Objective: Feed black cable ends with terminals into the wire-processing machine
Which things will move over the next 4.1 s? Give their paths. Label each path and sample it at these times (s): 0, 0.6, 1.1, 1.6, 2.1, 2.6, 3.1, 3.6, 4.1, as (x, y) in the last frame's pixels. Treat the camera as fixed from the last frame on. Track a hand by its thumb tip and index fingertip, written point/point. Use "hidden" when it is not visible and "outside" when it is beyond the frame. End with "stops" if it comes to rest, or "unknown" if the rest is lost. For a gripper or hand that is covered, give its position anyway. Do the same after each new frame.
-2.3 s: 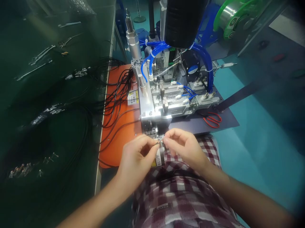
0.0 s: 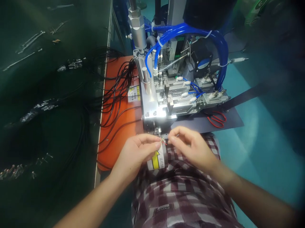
black cable with stripped wire ends: (106, 167) (106, 168) (108, 167) (108, 167) (109, 168) (109, 168) (110, 167) (110, 168) (112, 170)
left hand: (163, 144)/(163, 143) (160, 150)/(163, 147) (166, 147)/(163, 149) (165, 145)/(162, 147) (164, 149)/(162, 149) (165, 149)/(164, 151) (173, 162)/(166, 162) (168, 154)/(165, 154) (166, 159)/(168, 165)
right hand: (167, 139)/(169, 143) (161, 141)/(161, 145) (167, 138)/(169, 144) (164, 140)/(167, 144) (170, 139)/(169, 142) (169, 144)/(170, 148) (169, 151)/(167, 157) (175, 145)/(173, 150) (173, 151)/(173, 157)

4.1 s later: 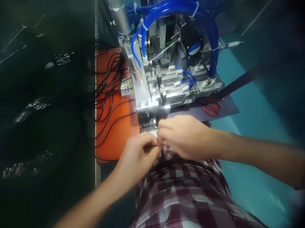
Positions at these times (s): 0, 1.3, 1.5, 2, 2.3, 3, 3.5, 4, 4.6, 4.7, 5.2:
black cable with stripped wire ends: (107, 160) (103, 154) (102, 153) (103, 154) (103, 153) (105, 154) stops
left hand: (160, 148)/(162, 153) (155, 127)/(153, 131) (155, 127)/(152, 131) (151, 125)/(151, 132) (150, 125)/(151, 131) (153, 126)/(152, 133) (157, 128)/(155, 133) (156, 129)/(153, 136) stops
right hand: (166, 139)/(166, 144) (158, 130)/(158, 134) (158, 126)/(158, 128) (154, 126)/(157, 130) (153, 126)/(156, 130) (157, 129)/(158, 131) (157, 131)/(159, 132) (157, 130)/(159, 132) (156, 129)/(158, 133) (156, 130)/(159, 133) (158, 126)/(160, 132)

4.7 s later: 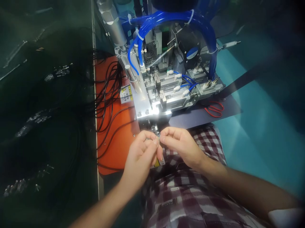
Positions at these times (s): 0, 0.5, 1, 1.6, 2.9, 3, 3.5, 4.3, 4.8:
black cable with stripped wire ends: (110, 168) (108, 168) (107, 169) (110, 161) (113, 157) stops
left hand: (158, 138)/(157, 143) (157, 138)/(156, 145) (160, 139)/(159, 142) (151, 136)/(156, 133) (149, 131)/(155, 129) (149, 132)/(155, 129) (149, 132)/(155, 128) (148, 134)/(155, 129) (147, 135)/(154, 129)
right hand: (159, 138)/(161, 142) (161, 134)/(163, 140) (162, 137)/(166, 142) (160, 128)/(164, 132) (158, 131)/(161, 134) (160, 130)/(161, 132) (159, 127)/(161, 130) (159, 126)/(162, 130) (159, 126)/(161, 128)

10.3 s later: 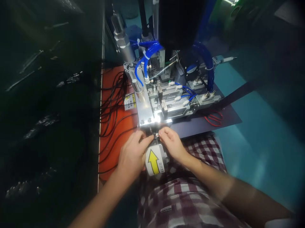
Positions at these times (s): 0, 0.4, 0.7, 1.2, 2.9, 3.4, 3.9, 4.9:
black cable with stripped wire ends: (108, 170) (99, 169) (100, 165) (100, 163) (101, 152) hidden hidden hidden
black cable with stripped wire ends: hidden hidden hidden hidden hidden (65, 179) (77, 179) (94, 186)
left hand: (144, 143)/(152, 137) (130, 145)/(134, 146) (127, 152)/(135, 141) (124, 154)/(137, 140) (125, 140)/(134, 130) (57, 199)/(65, 201) (68, 191)/(90, 170) (138, 169)/(143, 165)
right hand: (158, 130)/(163, 138) (158, 131)/(164, 139) (159, 132)/(164, 139) (158, 131)/(162, 139) (189, 162)/(192, 165) unknown

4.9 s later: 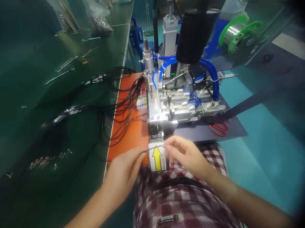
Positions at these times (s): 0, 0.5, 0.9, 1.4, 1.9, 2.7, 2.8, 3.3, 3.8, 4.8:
black cable with stripped wire ends: (110, 162) (119, 159) (119, 157) (117, 160) stops
left hand: (145, 157)/(149, 156) (161, 145)/(164, 141) (161, 144)/(163, 140) (161, 143)/(160, 149) (160, 142)/(159, 145) (161, 143)/(161, 144) (160, 143)/(160, 143) (162, 146)/(161, 146) (161, 145)/(159, 144) (159, 143)/(157, 142)
right hand: (167, 145)/(167, 151) (170, 140)/(168, 145) (162, 143)/(165, 149) (162, 148)/(165, 154) (164, 141)/(165, 145) (164, 142)/(166, 146) (165, 142)/(166, 146) (163, 143)/(165, 148) (166, 144)/(167, 148) (160, 144)/(161, 146)

